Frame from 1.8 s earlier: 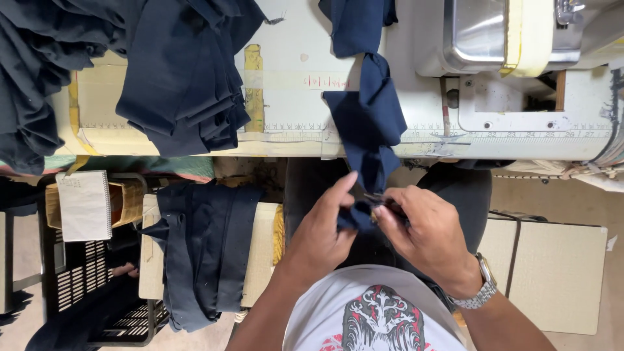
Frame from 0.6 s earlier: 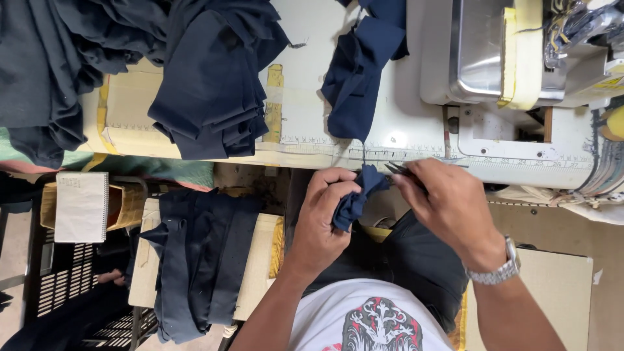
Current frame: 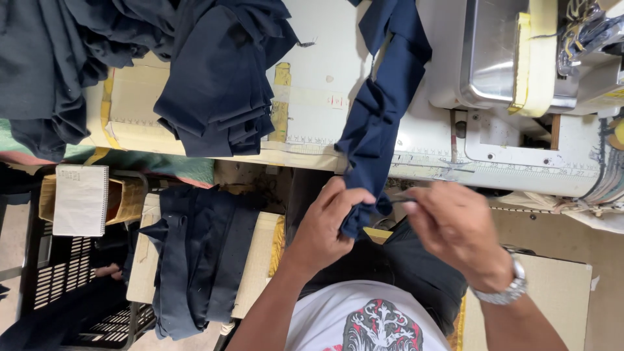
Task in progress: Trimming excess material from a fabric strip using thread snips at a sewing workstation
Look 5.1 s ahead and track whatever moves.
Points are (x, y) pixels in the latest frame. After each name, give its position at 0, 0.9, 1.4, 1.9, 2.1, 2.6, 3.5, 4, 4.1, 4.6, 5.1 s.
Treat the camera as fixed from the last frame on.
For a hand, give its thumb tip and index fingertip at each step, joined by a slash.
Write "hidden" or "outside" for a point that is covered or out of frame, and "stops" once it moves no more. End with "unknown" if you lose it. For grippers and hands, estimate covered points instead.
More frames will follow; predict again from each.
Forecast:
thread snips: (402, 198) (395, 185) (375, 202) (391, 182) (396, 199) (395, 202) (406, 213) (400, 189) (396, 194) (401, 159) (414, 127)
chained navy fabric strip: (378, 122) (385, 130) (389, 134) (382, 127) (383, 126) (384, 129) (383, 126) (374, 128) (373, 124) (375, 112) (392, 32)
left hand: (344, 216)/(375, 196) (344, 227)/(363, 206) (362, 214)/(371, 169) (360, 227)/(374, 212) (358, 227)/(362, 197) (365, 226)/(371, 209) (369, 228)/(377, 209) (361, 237)/(364, 198) (363, 228)/(361, 166) (373, 223)/(384, 192) (243, 125)/(235, 82)
right hand: (407, 207)/(405, 199) (402, 198)/(405, 194) (374, 205)/(375, 196) (384, 190)/(389, 178) (390, 202)/(391, 190) (389, 208)/(397, 197) (403, 214)/(399, 211) (389, 194)/(397, 183) (391, 199)/(396, 186) (402, 165)/(412, 162) (392, 133)/(413, 105)

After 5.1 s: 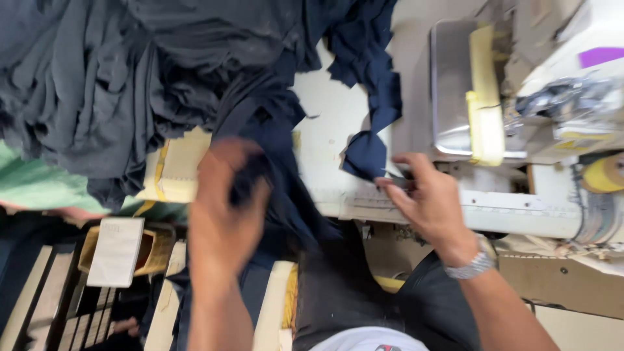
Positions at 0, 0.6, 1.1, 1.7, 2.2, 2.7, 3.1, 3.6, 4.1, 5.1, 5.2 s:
thread snips: (398, 181) (416, 181) (426, 284) (380, 238) (392, 213) (411, 228) (398, 242) (400, 229) (418, 231) (397, 210) (388, 207)
chained navy fabric strip: (372, 112) (376, 107) (383, 159) (372, 160) (369, 158) (378, 151) (373, 164) (367, 171) (370, 173) (368, 152) (367, 142)
left hand: (258, 183)/(254, 154) (294, 132)/(279, 103) (379, 242)/(383, 233) (361, 250)/(349, 209) (370, 262)/(375, 255) (374, 249)/(375, 228) (362, 281)/(373, 238) (363, 274)/(386, 249) (356, 246)/(367, 239) (369, 258)/(382, 245) (375, 259)/(382, 244)
right hand: (380, 187)/(395, 164) (404, 165)/(397, 170) (409, 279)/(407, 274) (377, 243)/(379, 230) (388, 220)/(396, 212) (415, 233)/(415, 232) (397, 244)/(401, 237) (395, 235)/(396, 222) (419, 239)/(416, 232) (398, 216)/(400, 207) (392, 210)/(394, 209)

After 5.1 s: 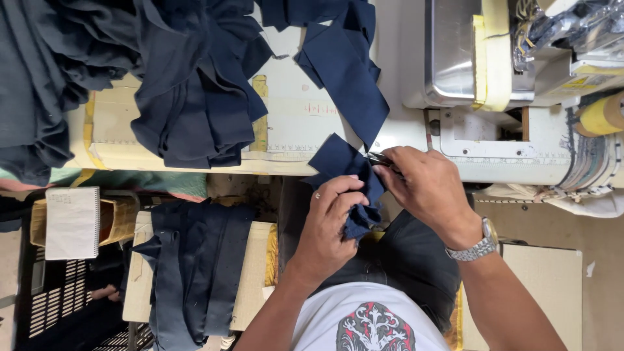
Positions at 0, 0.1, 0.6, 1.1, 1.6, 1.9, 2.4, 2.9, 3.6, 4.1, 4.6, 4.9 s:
thread snips: (381, 160) (371, 157) (358, 111) (426, 217) (383, 185) (375, 181) (372, 173) (365, 182) (375, 182) (374, 161) (383, 189) (400, 173)
chained navy fabric strip: (349, 93) (347, 81) (340, 42) (350, 101) (331, 103) (330, 95) (331, 95) (330, 100) (332, 98) (329, 92) (343, 109) (337, 125)
left hand: (352, 215)/(367, 201) (358, 216)/(366, 200) (223, 15)/outside (338, 179)/(346, 175) (351, 197)/(358, 193) (351, 200)/(341, 172) (357, 214)/(342, 204) (351, 186)/(342, 144) (343, 210)/(340, 164) (345, 216)/(357, 195) (348, 200)/(362, 141) (335, 200)/(343, 180)
right hand: (382, 167)/(385, 157) (377, 161)/(378, 160) (350, 115)/(370, 75) (406, 206)/(403, 201) (381, 194)/(386, 180) (368, 187)/(377, 180) (371, 182)/(381, 174) (366, 188)/(367, 177) (368, 186)/(372, 174) (375, 167)/(377, 158) (378, 193)/(382, 182) (394, 177)/(399, 168)

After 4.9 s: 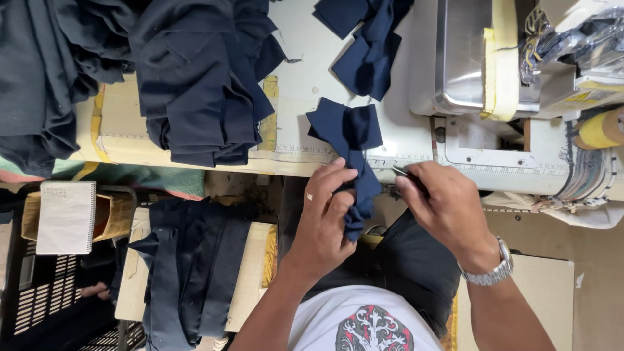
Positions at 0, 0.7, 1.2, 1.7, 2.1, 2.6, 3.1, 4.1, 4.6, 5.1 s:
thread snips: (408, 176) (384, 183) (406, 170) (386, 190) (386, 201) (392, 167) (375, 180) (380, 180) (373, 175) (412, 180)
chained navy fabric strip: (353, 127) (357, 146) (365, 112) (363, 131) (366, 132) (364, 138) (358, 116) (348, 134) (345, 141) (352, 138)
left hand: (344, 200)/(358, 180) (341, 251)/(356, 239) (348, 202)/(369, 173) (345, 222)/(359, 189) (348, 245)/(361, 194) (352, 223)/(359, 202) (363, 196)/(369, 164) (347, 207)/(356, 169) (347, 217)/(358, 189) (359, 192)/(368, 177)
right hand: (401, 181)/(406, 172) (374, 188)/(385, 180) (401, 178)/(404, 174) (377, 192)/(379, 180) (380, 206)/(385, 196) (389, 173)/(396, 163) (376, 186)/(378, 181) (378, 188)/(377, 182) (369, 177)/(372, 170) (405, 185)/(411, 184)

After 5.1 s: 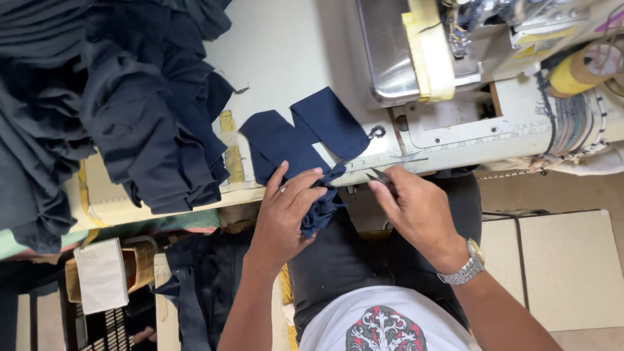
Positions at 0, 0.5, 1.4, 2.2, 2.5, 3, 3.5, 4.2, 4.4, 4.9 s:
thread snips: (381, 178) (355, 159) (623, 168) hidden hidden outside stops
chained navy fabric strip: (304, 156) (317, 162) (349, 168) outside (131, 96) hidden hidden hidden hidden hidden
stack of navy fabric pieces: (161, 132) (161, 132) (161, 132) (161, 132) (161, 132) (165, 164) (185, 162) (193, 163) (197, 159) (252, 164)
left hand: (325, 206)/(328, 189) (323, 212)/(332, 173) (338, 159)/(325, 142) outside (141, 69)/(101, 48) (146, 127)/(62, 61) (232, 175)/(235, 157) (165, 170)/(209, 157) (167, 161)/(196, 160) (249, 178)/(222, 175)
right hand: (375, 186)/(383, 182) (356, 166)/(366, 166) outside/(618, 139) outside outside/(598, 11) (101, 147)/(46, 128) (110, 148)/(137, 116) (109, 159)/(167, 114) (137, 136)/(190, 106) (280, 152)/(253, 142)

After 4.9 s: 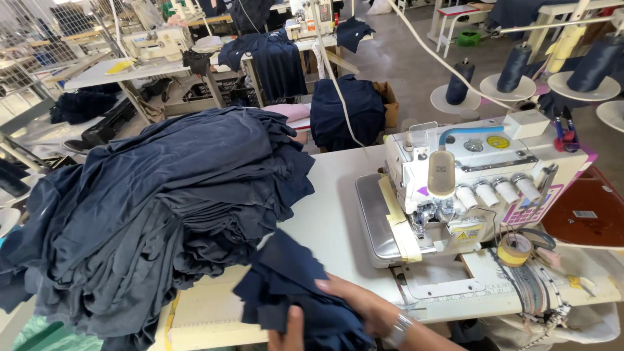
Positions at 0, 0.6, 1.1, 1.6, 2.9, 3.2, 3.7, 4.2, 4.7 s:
stack of navy fabric pieces: (297, 297) outside outside (581, 217) (573, 209) stops
left hand: (298, 300)/(281, 300) outside outside/(611, 253) (333, 263)/(330, 248) (325, 197)/(319, 190) (333, 199)/(328, 191) stops
right hand: (318, 285)/(300, 283) outside outside (585, 198)/(600, 195) (523, 72)/(515, 101) (528, 72)/(516, 104) (529, 71)/(498, 112) (537, 79)/(519, 101) outside/(623, 193)

